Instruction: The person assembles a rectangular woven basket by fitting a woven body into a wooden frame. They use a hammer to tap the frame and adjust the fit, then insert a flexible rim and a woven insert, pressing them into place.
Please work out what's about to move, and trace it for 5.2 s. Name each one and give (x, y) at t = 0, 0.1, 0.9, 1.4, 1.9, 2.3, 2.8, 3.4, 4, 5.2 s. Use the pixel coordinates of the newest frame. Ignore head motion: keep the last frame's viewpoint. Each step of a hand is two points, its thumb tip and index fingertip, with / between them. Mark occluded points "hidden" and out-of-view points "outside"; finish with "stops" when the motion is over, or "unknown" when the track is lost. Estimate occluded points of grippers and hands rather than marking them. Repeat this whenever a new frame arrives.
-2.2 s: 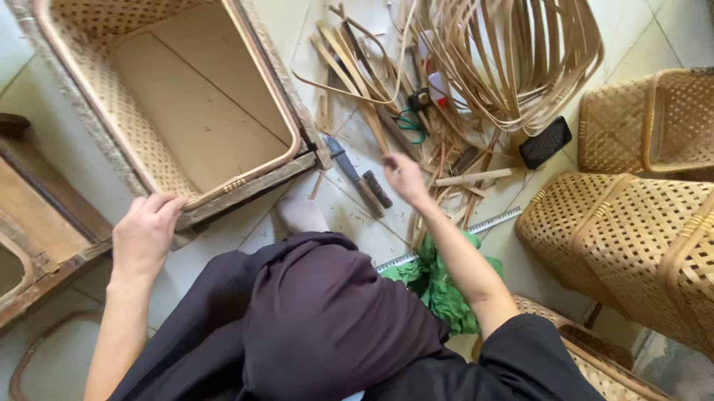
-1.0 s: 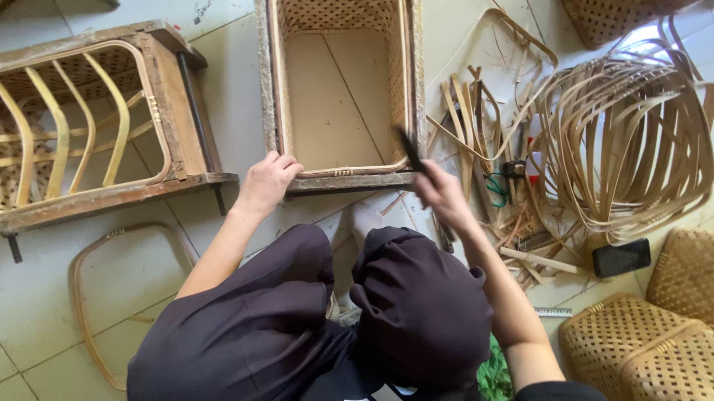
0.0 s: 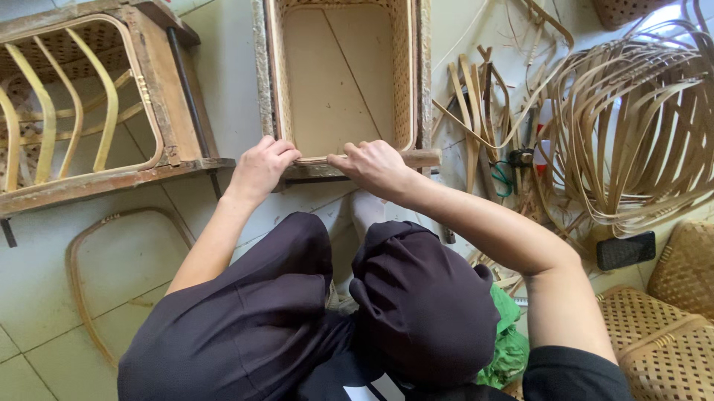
woven rectangular basket body: (344, 69) (344, 69) (344, 69) (344, 69) (344, 69) (344, 69) (344, 69) (344, 69) (308, 52) (320, 45)
knife with wooden handle: (382, 160) (379, 164) (351, 156) (442, 159) (437, 143) (445, 186) (427, 195) (404, 207) stops
left hand: (283, 164)/(296, 155) (285, 164)/(296, 156) (293, 167)/(295, 156) (319, 165)/(325, 150) (324, 162)/(329, 150) (330, 168)/(335, 153) (341, 167)/(343, 156) (285, 124)/(276, 98) (261, 122)/(246, 77) (273, 117)/(255, 68)
right hand: (349, 166)/(334, 155) (347, 169)/(336, 159) (333, 167)/(334, 158) (402, 162)/(391, 155) (427, 139)/(418, 124) (439, 193)/(446, 161) (400, 184)/(408, 167) (402, 185)/(422, 167) (380, 115)/(396, 70) (403, 105)/(419, 57)

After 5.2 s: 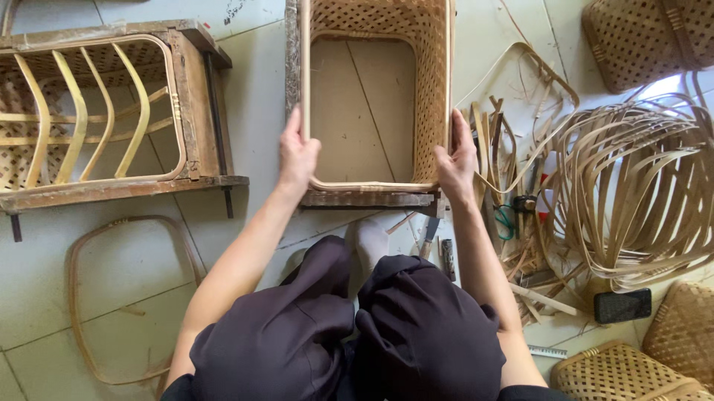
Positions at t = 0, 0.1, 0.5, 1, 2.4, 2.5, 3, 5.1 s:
woven rectangular basket body: (376, 87) (371, 87) (411, 88) (402, 79) (393, 73) (398, 48) (378, 11) hidden
left hand: (315, 144)/(304, 99) (307, 140)/(300, 93) (334, 115)/(305, 54) (304, 96)/(288, 39) (303, 104)/(287, 47) (301, 85)/(288, 34) (290, 68)/(285, 33) (340, 133)/(352, 116)
right hand: (436, 145)/(454, 105) (445, 144)/(458, 101) (495, 123)/(539, 83) (495, 106)/(504, 84) (481, 207)/(501, 192) (484, 209)/(524, 183) (456, 165)/(478, 130) unknown

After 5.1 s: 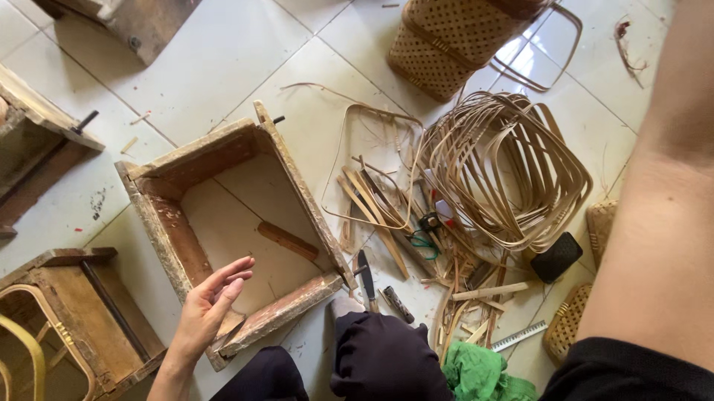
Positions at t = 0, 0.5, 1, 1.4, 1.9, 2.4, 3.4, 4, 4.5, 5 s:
wooden box mold frame: (234, 234) (234, 234) (234, 234) (234, 234) (236, 234) (247, 239) (253, 239) (252, 243) (259, 243) (262, 243)
brown wooden corner wedge: (288, 241) (288, 241) (288, 241) (306, 238) (318, 258) (331, 261) (338, 264) (312, 228) stops
left hand: (239, 284)/(247, 261) (232, 282)/(238, 261) (204, 278)/(198, 261) (271, 297)/(259, 271) (289, 301)/(290, 284) (249, 331)/(190, 310) (245, 329)/(225, 315) (257, 339)/(231, 317) (253, 342)/(232, 319) (253, 347)/(234, 320)

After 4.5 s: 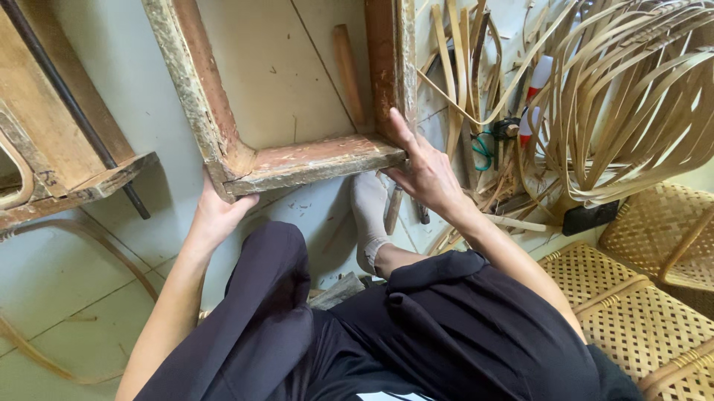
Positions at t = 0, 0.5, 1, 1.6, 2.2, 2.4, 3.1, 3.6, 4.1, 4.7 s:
wooden box mold frame: (292, 67) (292, 66) (290, 57) (302, 60) (292, 59) (297, 62) (305, 72) (309, 88) (315, 91) (322, 95)
left hand: (255, 194)/(229, 156) (252, 197)/(229, 157) (230, 198)/(218, 167) outside outside outside outside outside outside outside
right hand: (389, 172)/(401, 110) (390, 173)/(384, 149) (425, 160)/(415, 127) outside outside outside outside outside outside outside

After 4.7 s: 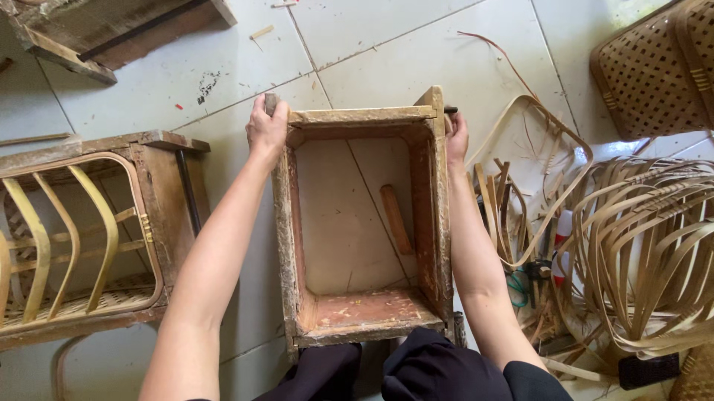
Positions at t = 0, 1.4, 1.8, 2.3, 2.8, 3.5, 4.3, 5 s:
wooden box mold frame: (363, 223) (363, 223) (361, 224) (363, 223) (361, 221) (362, 220) (325, 193) (333, 208)
left hand: (282, 103)/(272, 100) (280, 102)/(268, 100) (280, 103)/(269, 99) (281, 102)/(272, 100) (281, 101)/(272, 97) (277, 102)/(252, 92) (272, 319)/(267, 300) (279, 333)/(276, 313)
right hand: (458, 119)/(442, 110) (459, 117)/(443, 108) (460, 117)/(444, 110) (460, 116)/(443, 109) (461, 115)/(441, 108) (462, 119)/(443, 112) (440, 312)/(445, 284) (418, 335)/(416, 308)

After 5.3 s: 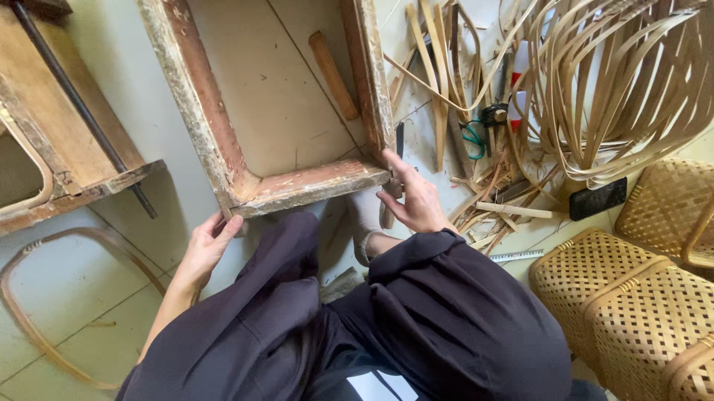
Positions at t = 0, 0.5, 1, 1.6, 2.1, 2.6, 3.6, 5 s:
wooden box mold frame: (277, 84) (280, 85) (270, 70) (258, 53) (250, 52) (247, 42) (265, 42) (265, 36)
left hand: (239, 220)/(238, 209) (243, 224)/(229, 202) (237, 216)/(218, 192) (218, 205)/(214, 193) (215, 205)/(206, 189) (216, 211)/(204, 184) (222, 197)/(210, 190) (220, 218)/(198, 177)
right hand: (381, 197)/(389, 156) (430, 183)/(424, 177) (424, 175)/(415, 168) (415, 166)/(401, 157) (410, 163)/(398, 158) (413, 162)/(397, 153) (413, 166)/(399, 157) (409, 159)/(400, 151)

